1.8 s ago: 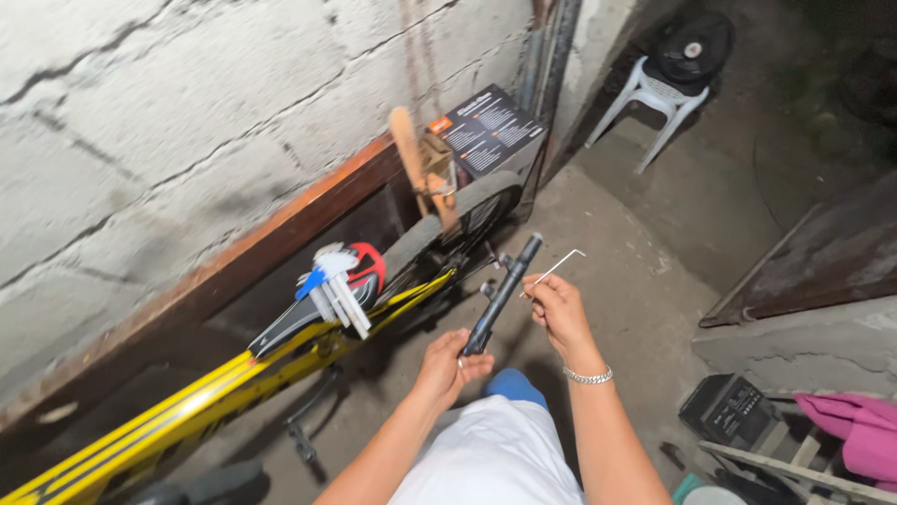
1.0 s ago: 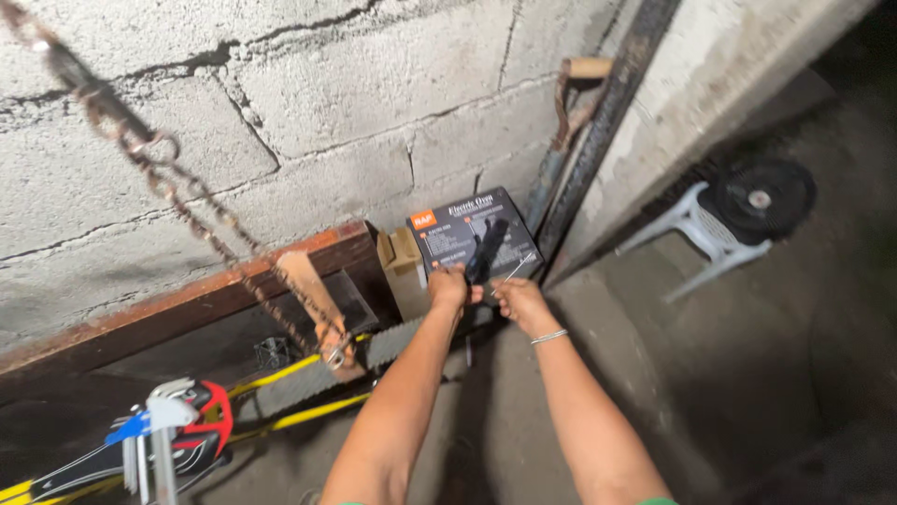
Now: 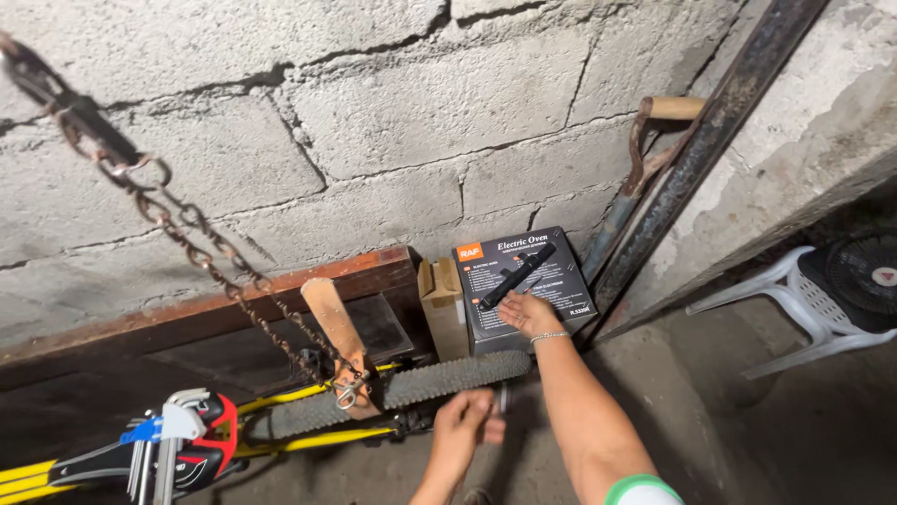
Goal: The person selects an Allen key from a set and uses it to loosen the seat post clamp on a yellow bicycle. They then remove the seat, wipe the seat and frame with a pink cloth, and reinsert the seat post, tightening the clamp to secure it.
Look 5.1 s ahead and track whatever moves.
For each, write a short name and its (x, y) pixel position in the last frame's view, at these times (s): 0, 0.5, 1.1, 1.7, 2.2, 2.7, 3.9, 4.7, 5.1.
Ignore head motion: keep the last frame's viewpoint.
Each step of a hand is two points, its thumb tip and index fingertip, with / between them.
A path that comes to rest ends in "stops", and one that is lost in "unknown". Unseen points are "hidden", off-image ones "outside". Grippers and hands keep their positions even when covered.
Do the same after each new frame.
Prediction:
single silver Allen key: hidden hidden (510, 293) (472, 302) (464, 339) (474, 349) outside outside outside
left hand: (482, 399)/(492, 397) (470, 433)/(478, 432) (518, 314)/(512, 306) (480, 304)/(483, 313) (475, 348)/(478, 356) (483, 370)/(486, 370) outside outside outside
right hand: (510, 289)/(505, 292) (529, 280)/(521, 279) (518, 328)/(511, 321) (505, 305)/(502, 302) (507, 307)/(510, 289) (540, 319)/(547, 307) outside outside outside

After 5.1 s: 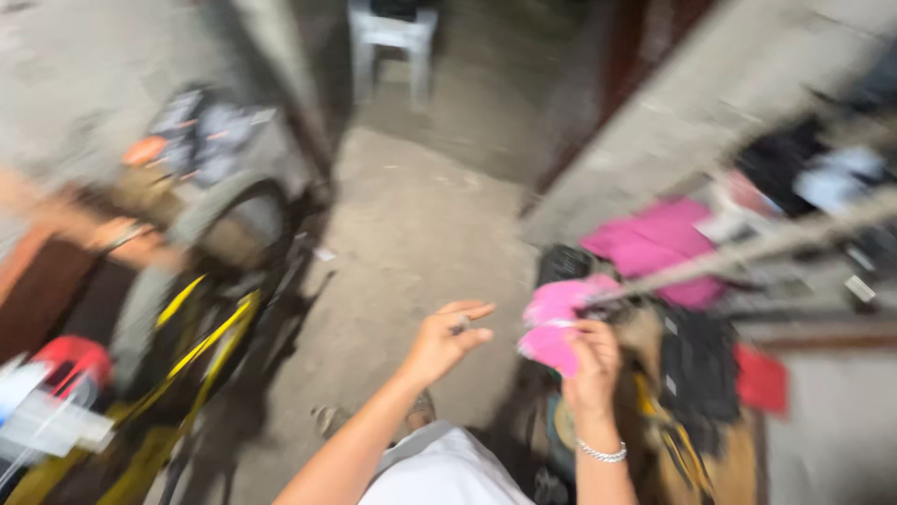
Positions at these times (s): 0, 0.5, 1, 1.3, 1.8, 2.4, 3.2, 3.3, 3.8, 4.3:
single silver Allen key: (460, 327) hidden hidden hidden outside outside outside outside outside (231, 464)
small pink cloth: (561, 320) (266, 407) outside outside outside outside outside outside outside outside
left hand: (485, 333)/(487, 309) (260, 423)/(257, 413) outside outside outside outside outside outside outside outside
right hand: (573, 335)/(579, 325) (297, 368)/(296, 337) (208, 490)/(202, 489) (183, 496)/(179, 502) outside outside outside outside (180, 501)/outside (194, 441)/(189, 444)

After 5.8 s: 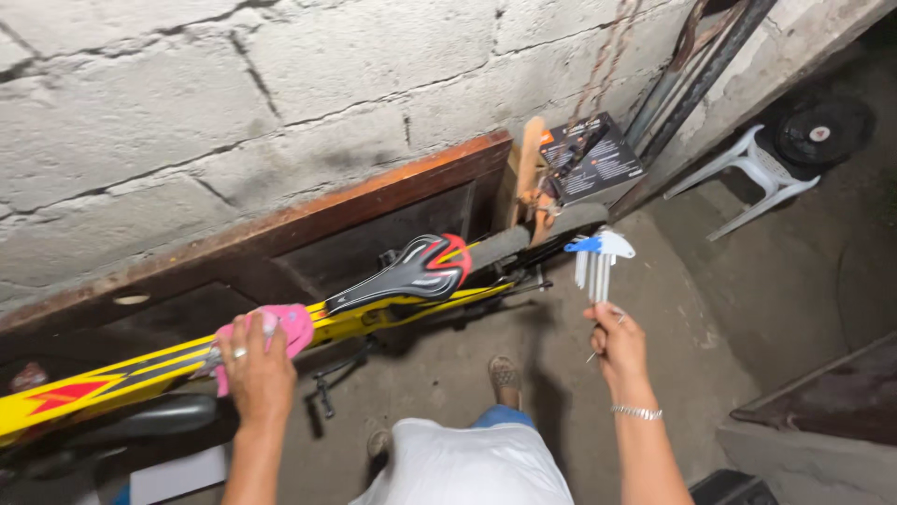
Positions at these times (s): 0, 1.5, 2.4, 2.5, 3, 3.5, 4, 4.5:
single silver Allen key: (594, 352) hidden hidden (576, 204) (399, 291) (399, 288) (399, 286) (412, 280)
Allen key set with blue holder: (597, 258) (540, 155) (515, 148) stops
small pink cloth: (266, 338) (273, 328) (289, 322) (265, 327) (289, 338) (173, 366) (29, 397) (32, 413)
left hand: (280, 349)/(279, 328) (282, 338)/(277, 324) (303, 323)/(292, 310) (266, 339)/(257, 319) (296, 350)/(294, 331) (194, 372)/(165, 356) (24, 419)/(5, 410) (9, 426)/outside
right hand: (601, 307)/(596, 306) (528, 168)/(522, 171) (567, 159)/(561, 157) (565, 199)/(559, 192) (382, 290)/(383, 271) (380, 289)/(381, 266) (384, 286)/(385, 263) (389, 274)/(390, 254)

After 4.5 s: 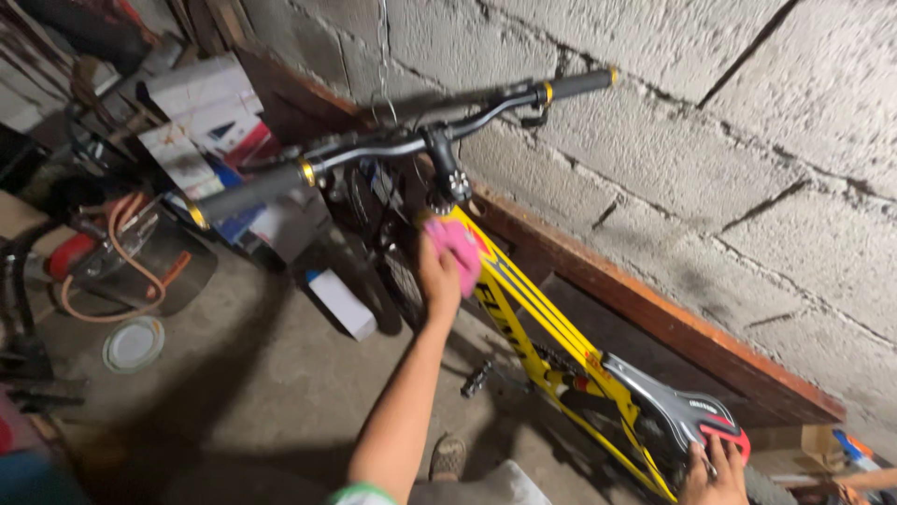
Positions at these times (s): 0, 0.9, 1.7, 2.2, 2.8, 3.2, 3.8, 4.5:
single silver Allen key: (708, 467) hidden hidden hidden (726, 492) (732, 497) outside hidden
small pink cloth: (455, 252) (449, 174) (474, 135) (474, 233) (588, 402) (585, 409) (631, 407) outside
black and red bicycle saddle with seat post: (687, 414) (687, 414) (687, 414) (687, 414) (679, 432) (681, 438) (748, 456) outside
left hand: (443, 246)/(434, 224) (442, 152)/(446, 143) (491, 153)/(478, 145) (472, 252)/(483, 242) (614, 374)/(609, 357) (616, 381)/(606, 376) (662, 375)/(664, 374) outside/(849, 487)
right hand: (692, 436)/(714, 428) (710, 447)/(731, 441) (699, 443)/(722, 434) (688, 450)/(707, 436) (713, 474)/(705, 481) (719, 473)/(711, 482) (798, 504)/outside outside

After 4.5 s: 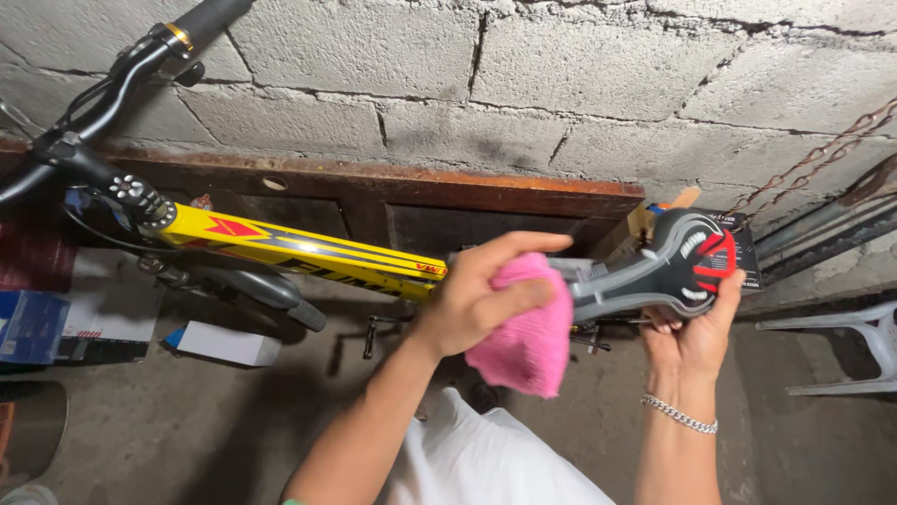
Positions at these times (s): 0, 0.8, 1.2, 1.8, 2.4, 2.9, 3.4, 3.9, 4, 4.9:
small pink cloth: (524, 328) (487, 413) (517, 414) (536, 413) (575, 385) (572, 385) (546, 376) (577, 424) (589, 430) (630, 387)
black and red bicycle saddle with seat post: (662, 269) (645, 424) (632, 382) (706, 407) (694, 400) (691, 400) (672, 407) (676, 423) (673, 426) (740, 445)
red bicycle tail light: hidden hidden (643, 381) (643, 381) (643, 381) (643, 381) (643, 381) (636, 411) (644, 409) (672, 357)
left hand: (539, 285)/(547, 250) (501, 380)/(528, 361) (531, 383)/(532, 362) (551, 392)/(542, 379) (612, 401)/(629, 380) (589, 406)/(609, 388) (612, 409)/(605, 380) (637, 437)/(650, 400) (654, 435)/(663, 399) (684, 376)/(685, 352)
right hand: (750, 267)/(691, 244) (735, 390)/(687, 394) (650, 372)/(628, 353) (630, 415)/(643, 395) (623, 419)/(629, 379) (613, 423)/(630, 381) (603, 426)/(634, 373) (612, 449)/(635, 402) (611, 449)/(634, 407) (660, 453)/(682, 441)

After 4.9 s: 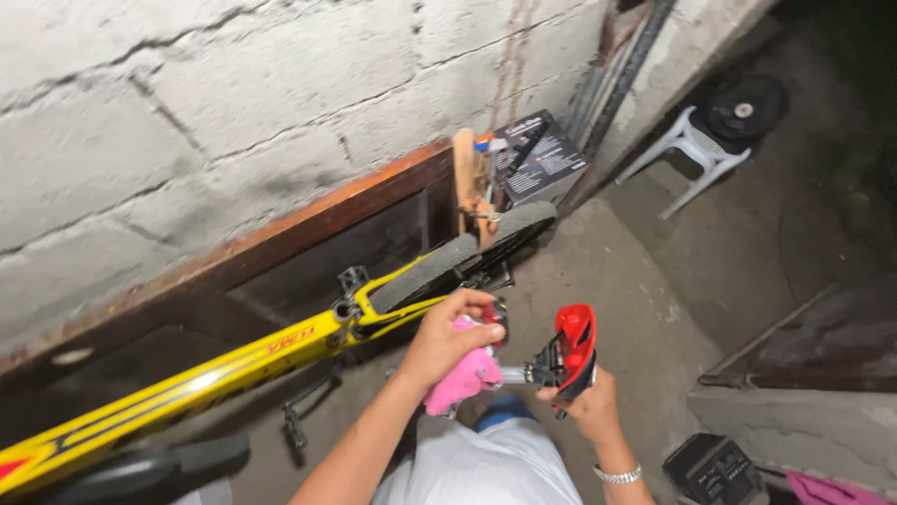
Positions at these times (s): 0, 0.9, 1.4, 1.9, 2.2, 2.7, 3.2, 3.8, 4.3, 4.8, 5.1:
small pink cloth: (464, 370) (562, 203) (534, 194) (603, 259) (613, 239) (490, 391) (486, 415) (461, 401) (422, 403) (359, 479) (390, 413)
black and red bicycle saddle with seat post: (572, 358) (629, 263) (612, 286) (644, 269) (605, 312) (541, 368) (505, 382) (494, 357) (469, 335) (436, 358) (425, 361)
red bicycle tail light: (492, 314) hidden hidden (549, 172) stops
left hand: (499, 332)/(493, 307) (578, 172)/(559, 174) (557, 164)/(545, 158) (632, 219)/(611, 226) (623, 275)/(628, 237) (473, 377)/(480, 370) (485, 414)/(493, 395) (470, 422)/(464, 398) (438, 422)/(428, 399) (348, 490)/(363, 457) (392, 399)/(350, 377)
right hand: (537, 393)/(551, 369) (626, 288)/(622, 283) (615, 315)/(607, 303) (642, 297)/(634, 278) (602, 330)/(584, 302) (539, 402)/(531, 387) (505, 424)/(504, 396) (478, 397)/(482, 377) (487, 349)/(430, 369) (466, 342)/(403, 375) (452, 357)/(407, 367)

